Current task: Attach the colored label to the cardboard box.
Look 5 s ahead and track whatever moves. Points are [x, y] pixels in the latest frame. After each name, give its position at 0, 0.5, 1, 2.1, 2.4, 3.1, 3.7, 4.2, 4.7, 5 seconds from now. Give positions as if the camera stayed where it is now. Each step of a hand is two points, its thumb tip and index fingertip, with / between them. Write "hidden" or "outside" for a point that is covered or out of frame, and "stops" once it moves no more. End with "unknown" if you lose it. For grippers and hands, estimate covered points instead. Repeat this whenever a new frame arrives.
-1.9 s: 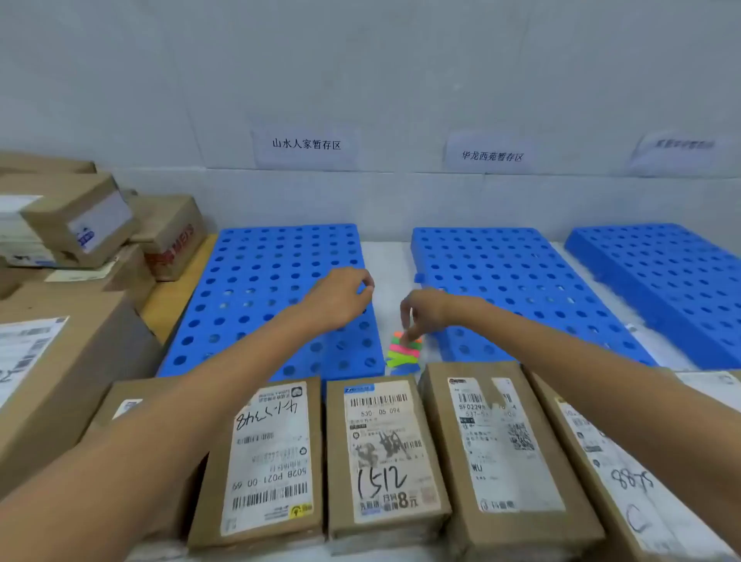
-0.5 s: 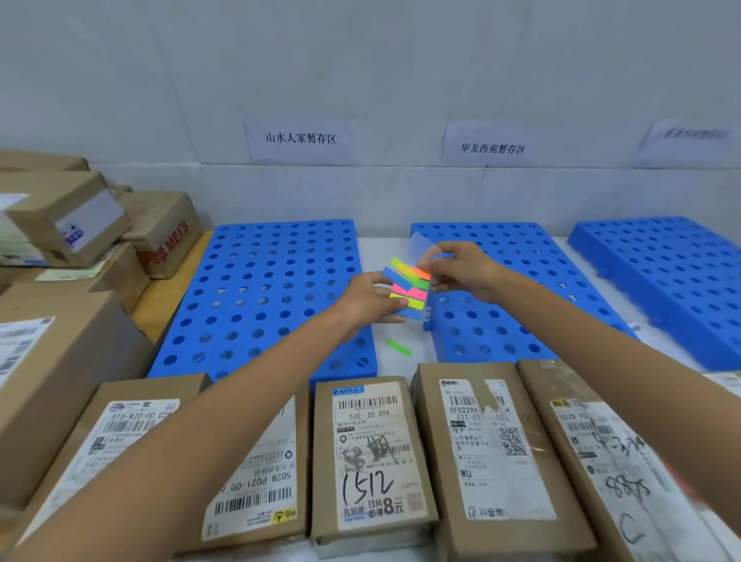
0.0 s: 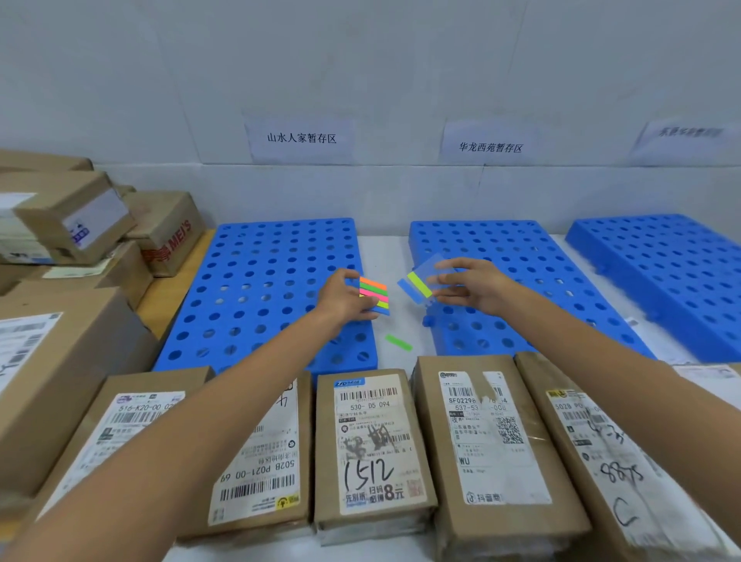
multicolor sticky tab sheet: [373, 295] [398, 310] [406, 328] stops
clear sheet with yellow and blue tabs: [423, 280] [443, 288] [429, 271] [329, 313] [312, 321] [233, 339] [30, 315] [16, 338] [90, 340] [198, 369]
blue sticky tab: hidden hidden hidden hidden hidden hidden [161, 403] [140, 445] [147, 437] [147, 437]
left hand: [374, 303]/[361, 279] [393, 311]/[393, 298] [412, 273]/[410, 277] [322, 348]/[310, 310] [308, 357]/[299, 330] [227, 339]/[242, 341] outside outside [43, 376]/[67, 362] [153, 372]/[173, 369]
right hand: [440, 278]/[434, 271] [463, 291]/[453, 265] [450, 279]/[447, 257] [312, 325]/[308, 304] [292, 322]/[301, 318] [232, 361]/[230, 355] [164, 399]/[165, 408] [140, 431]/[144, 445] [166, 403]/[169, 407] [223, 344]/[214, 331]

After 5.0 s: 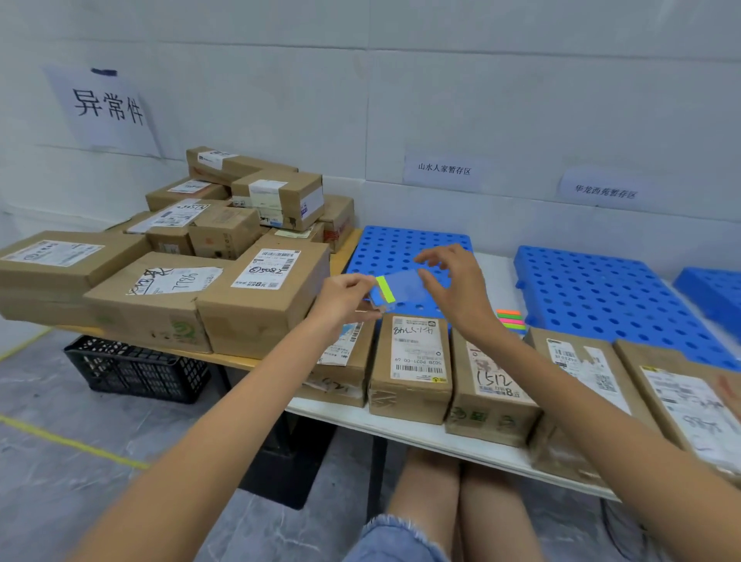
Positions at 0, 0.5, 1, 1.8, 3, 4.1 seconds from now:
multicolor sticky tab sheet: [511, 320] [511, 320] [511, 320] [511, 320] [511, 320] [505, 301]
clear sheet with yellow and blue tabs: [395, 287] [417, 298] [417, 303] [401, 290] [466, 263] [484, 273]
left hand: [374, 281]/[379, 285] [404, 280]/[412, 289] [407, 283]/[415, 292] [386, 278]/[386, 288] [451, 256]/[451, 260] [482, 262]/[482, 269]
right hand: [420, 271]/[415, 262] [412, 299]/[410, 283] [412, 302]/[416, 290] [413, 307]/[417, 304] [515, 284]/[515, 285] [513, 316]/[493, 297]

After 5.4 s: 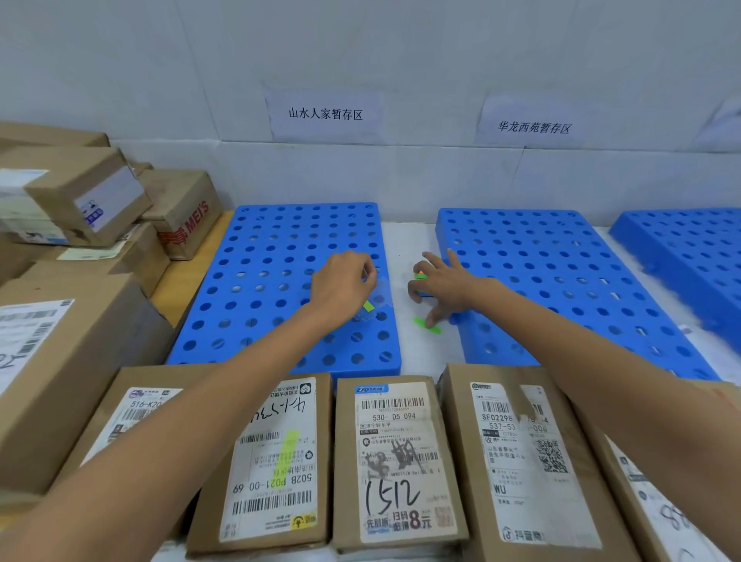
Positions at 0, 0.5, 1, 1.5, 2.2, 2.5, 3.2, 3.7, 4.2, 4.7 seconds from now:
clear sheet with green tabs: [428, 326] [424, 330] [410, 346] [417, 351] [438, 306] [442, 298] [410, 305] [412, 324] [419, 320] [395, 309]
left hand: [369, 265]/[370, 271] [372, 271]/[374, 278] [378, 276]/[381, 285] [380, 279]/[382, 288] [392, 278]/[391, 277] [422, 284]/[434, 284] [396, 303]/[406, 299] [397, 315]/[407, 313] [402, 329]/[399, 314] [421, 334]/[420, 339]
right hand: [427, 323]/[423, 298] [429, 329]/[441, 311] [406, 347]/[429, 315] [415, 345]/[431, 319] [437, 283]/[426, 286] [434, 268]/[441, 247] [411, 308]/[412, 288] [415, 320]/[416, 315] [438, 305]/[440, 285] [425, 304]/[424, 296]

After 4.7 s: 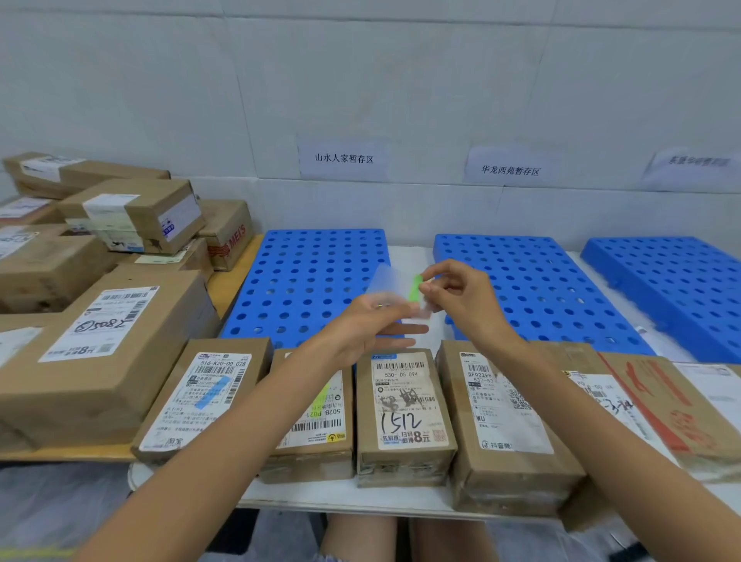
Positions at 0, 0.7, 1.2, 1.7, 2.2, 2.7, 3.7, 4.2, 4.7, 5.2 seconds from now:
clear sheet with green tabs: [402, 289] [403, 307] [396, 310] [392, 315] [366, 303] [372, 322] [466, 361] [482, 359] stops
green sticky tab: hidden hidden hidden hidden [425, 342] [407, 391] [414, 396] stops
left hand: [421, 303]/[421, 310] [408, 290]/[416, 295] [400, 285]/[408, 300] [402, 289]/[406, 297] [356, 290]/[359, 302] [361, 308]/[362, 320] [461, 333]/[475, 321] [489, 329]/[493, 329] [489, 322]/[503, 332] [495, 337]/[500, 330]
right hand: [423, 286]/[423, 280] [408, 282]/[409, 285] [409, 289]/[410, 289] [406, 302]/[408, 300] [430, 324]/[433, 319] [404, 398]/[401, 383] [475, 335]/[467, 324] [493, 336]/[493, 336] [501, 338]/[500, 336] [502, 347]/[507, 346]

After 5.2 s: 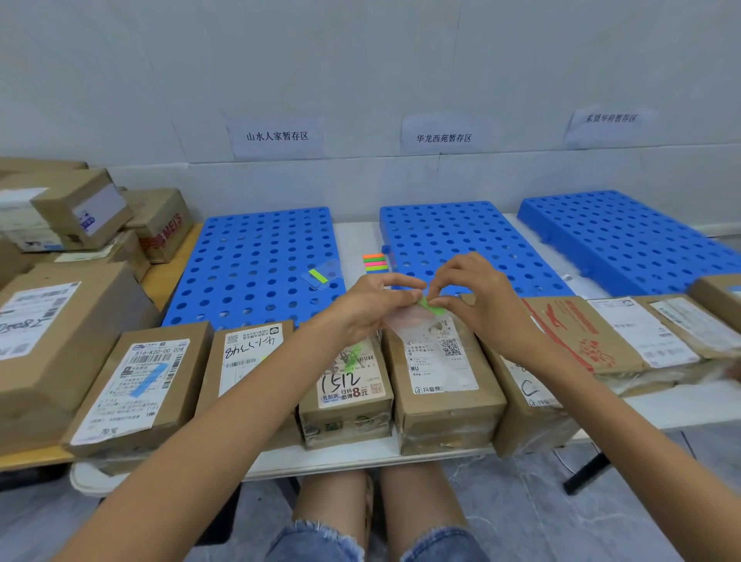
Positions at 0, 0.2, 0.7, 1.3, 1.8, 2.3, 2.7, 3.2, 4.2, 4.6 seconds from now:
clear sheet with green tabs: [416, 315] [399, 297] [404, 307] [429, 322] [477, 316] [486, 304] [481, 304] [505, 292] [580, 286] hidden
green sticky tab: hidden [431, 305] [447, 349] stops
green sticky tab: hidden hidden hidden hidden hidden [509, 305] [527, 352] stops
left hand: [422, 292]/[427, 286] [394, 284]/[394, 275] [395, 291]/[397, 283] [433, 297]/[436, 293] [467, 312]/[474, 286] [466, 300]/[474, 279] [463, 306]/[469, 281] [483, 295]/[487, 272] [535, 254]/[538, 253] [509, 239]/[514, 238]
right hand: [427, 300]/[431, 299] [442, 303]/[446, 306] [452, 339]/[442, 335] [454, 298]/[448, 288] [473, 307]/[472, 296] [512, 299]/[520, 300] [532, 338]/[535, 340] [534, 337]/[548, 335] [592, 285]/[596, 286] [574, 261]/[574, 260]

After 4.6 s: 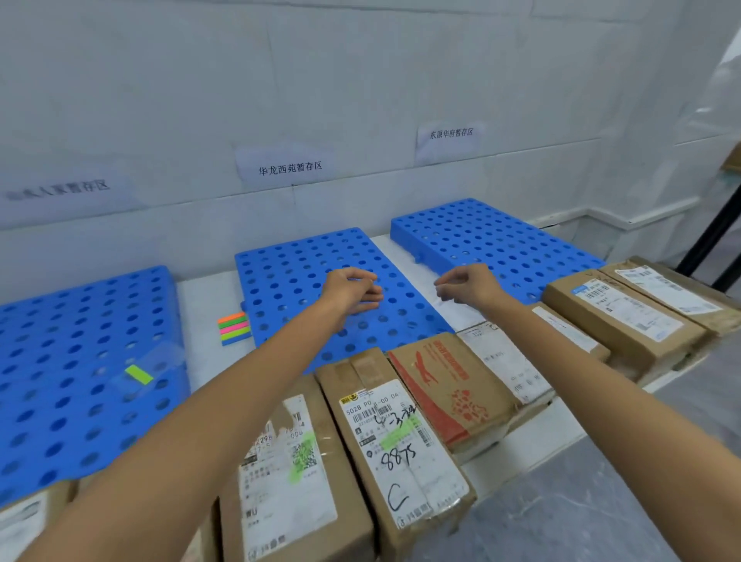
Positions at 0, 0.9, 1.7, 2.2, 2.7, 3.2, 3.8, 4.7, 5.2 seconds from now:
clear sheet with yellow and blue tabs: [146, 370] [148, 371] [185, 336] [322, 318] [433, 324] [439, 344] [430, 326] [385, 314] [410, 324]
yellow sticky tab: hidden hidden hidden hidden hidden hidden [431, 328] [456, 373] [448, 383]
left hand: [369, 282]/[375, 279] [84, 383]/[107, 367] [168, 341]/[176, 348] [305, 313]/[324, 321] [426, 316]/[440, 330] [431, 334]/[440, 348] [420, 325]/[438, 337] [373, 308]/[381, 318] [394, 322]/[412, 330]
right hand: [440, 291]/[440, 290] [143, 360]/[177, 359] [180, 338]/[175, 295] [313, 324]/[314, 308] [433, 327]/[434, 311] [434, 336]/[447, 332] [432, 315]/[425, 298] [460, 356]/[461, 356] [448, 367]/[456, 356]

